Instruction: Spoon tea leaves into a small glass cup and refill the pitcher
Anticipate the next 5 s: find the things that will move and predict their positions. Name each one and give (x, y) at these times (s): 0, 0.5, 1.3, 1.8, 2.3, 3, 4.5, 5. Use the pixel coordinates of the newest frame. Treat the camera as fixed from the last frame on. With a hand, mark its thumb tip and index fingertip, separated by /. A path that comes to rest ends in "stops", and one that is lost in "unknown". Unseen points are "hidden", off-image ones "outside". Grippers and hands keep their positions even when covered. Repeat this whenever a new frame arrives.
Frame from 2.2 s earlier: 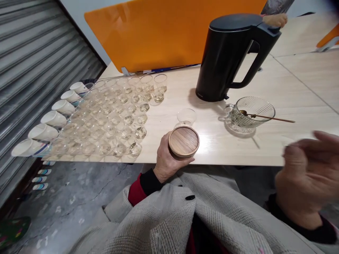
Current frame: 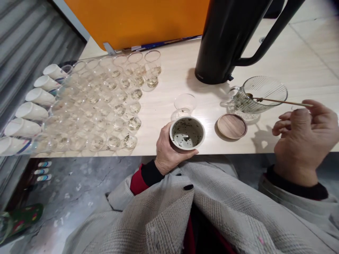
gray ceramic tea canister: (187, 134) (186, 136) (187, 141) (186, 138) (185, 137) (185, 140) (188, 146) (189, 147)
long gold spoon: (278, 102) (255, 115) (203, 144) (207, 139) (191, 151) (200, 148) (198, 158) (204, 166)
left hand: (198, 152)/(175, 122) (198, 156)/(175, 123) (198, 162)/(175, 127) (198, 156)/(174, 125) (196, 155)/(174, 125) (196, 159)/(174, 126) (197, 164)/(174, 131) (200, 168)/(176, 132)

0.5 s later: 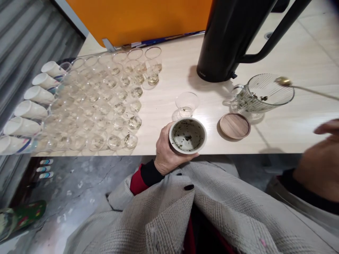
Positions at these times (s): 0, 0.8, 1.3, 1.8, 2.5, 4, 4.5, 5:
gray ceramic tea canister: (188, 136) (188, 141) (188, 138) (186, 136) (187, 140) (189, 146) stops
long gold spoon: (262, 114) (207, 146) (211, 141) (194, 152) (203, 150) (202, 160) (208, 170) (212, 166)
left hand: (200, 156)/(176, 122) (200, 162)/(177, 126) (199, 156)/(175, 124) (198, 155)/(175, 124) (198, 159)/(176, 126) (198, 164)/(175, 131) (201, 168)/(178, 132) (199, 162)/(176, 130)

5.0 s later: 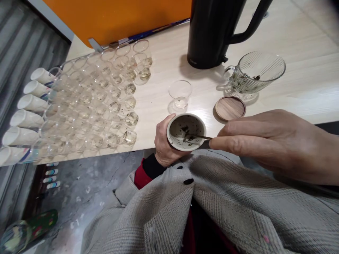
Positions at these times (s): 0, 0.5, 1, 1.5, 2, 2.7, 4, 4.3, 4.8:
gray ceramic tea canister: (186, 133) (187, 130) (192, 133) (189, 131) (184, 127) (182, 124) (178, 123) (178, 123) (150, 92)
long gold spoon: (205, 138) (206, 135) (202, 140) (198, 137) (209, 119) (195, 92) (294, 69) (271, 76) (277, 78)
left hand: (198, 148)/(171, 118) (201, 148)/(173, 117) (204, 149)/(177, 121) (202, 146)/(174, 118) (196, 139)/(170, 115) (193, 136)/(167, 113) (190, 135)/(165, 113) (191, 135)/(167, 114) (172, 107)/(132, 84)
right hand: (231, 143)/(224, 155) (234, 136)/(231, 153) (225, 148)/(227, 161) (223, 129)/(216, 137) (240, 105)/(240, 111) (213, 98)/(201, 97) (331, 72)/(314, 71) (289, 72)/(278, 72) (308, 95)/(313, 79)

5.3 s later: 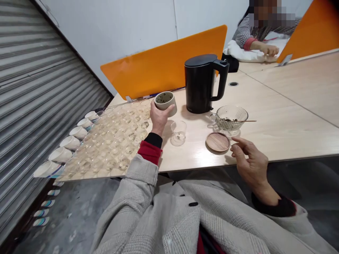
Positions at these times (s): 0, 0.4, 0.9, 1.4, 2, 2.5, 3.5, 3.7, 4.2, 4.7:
gray ceramic tea canister: (166, 104) (174, 110) stops
round wooden lid: (218, 143) (218, 143) (214, 142) (214, 143) (186, 105) (176, 103) (173, 104) stops
left hand: (174, 105)/(160, 100) (180, 112)/(171, 107) (181, 111)/(170, 103) (167, 121)/(160, 117) (173, 154)/(172, 146) (175, 156)/(174, 148) (175, 156)/(175, 149) (175, 156)/(175, 149) (175, 155)/(175, 149) (176, 148)/(172, 137)
right hand: (233, 145)/(232, 139) (226, 144)/(225, 137) (210, 146)/(212, 134) (210, 146)/(212, 132) (181, 110)/(182, 97) (171, 105)/(172, 98) (168, 109)/(168, 105) (170, 110)/(169, 110) (174, 119)/(178, 124) (174, 134)/(175, 117)

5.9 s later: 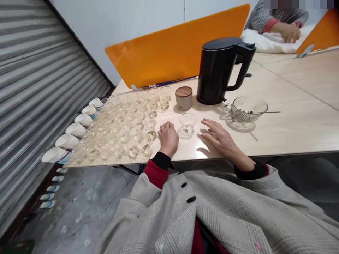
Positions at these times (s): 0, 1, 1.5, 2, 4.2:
black electric kettle: (219, 71) (219, 71) (219, 71) (219, 71) (238, 119)
left hand: (172, 130)/(175, 127) (179, 115)/(181, 115) (188, 119)/(179, 110) (178, 132)/(172, 123) (189, 138)/(190, 139)
right hand: (202, 134)/(198, 122) (204, 136)/(200, 129) (226, 127)/(224, 111) (244, 56)/(246, 63) (222, 83)/(234, 81)

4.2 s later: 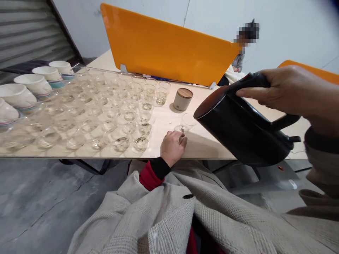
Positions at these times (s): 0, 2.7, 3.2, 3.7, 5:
black electric kettle: (245, 126) (251, 59) (233, 77) (222, 88) (226, 89)
left hand: (185, 138)/(185, 138) (184, 139)/(185, 140) (185, 139)/(186, 141) (184, 138)/(185, 140) (187, 130)/(181, 118)
right hand: (237, 94)/(251, 96) (298, 27)/(279, 47) unknown

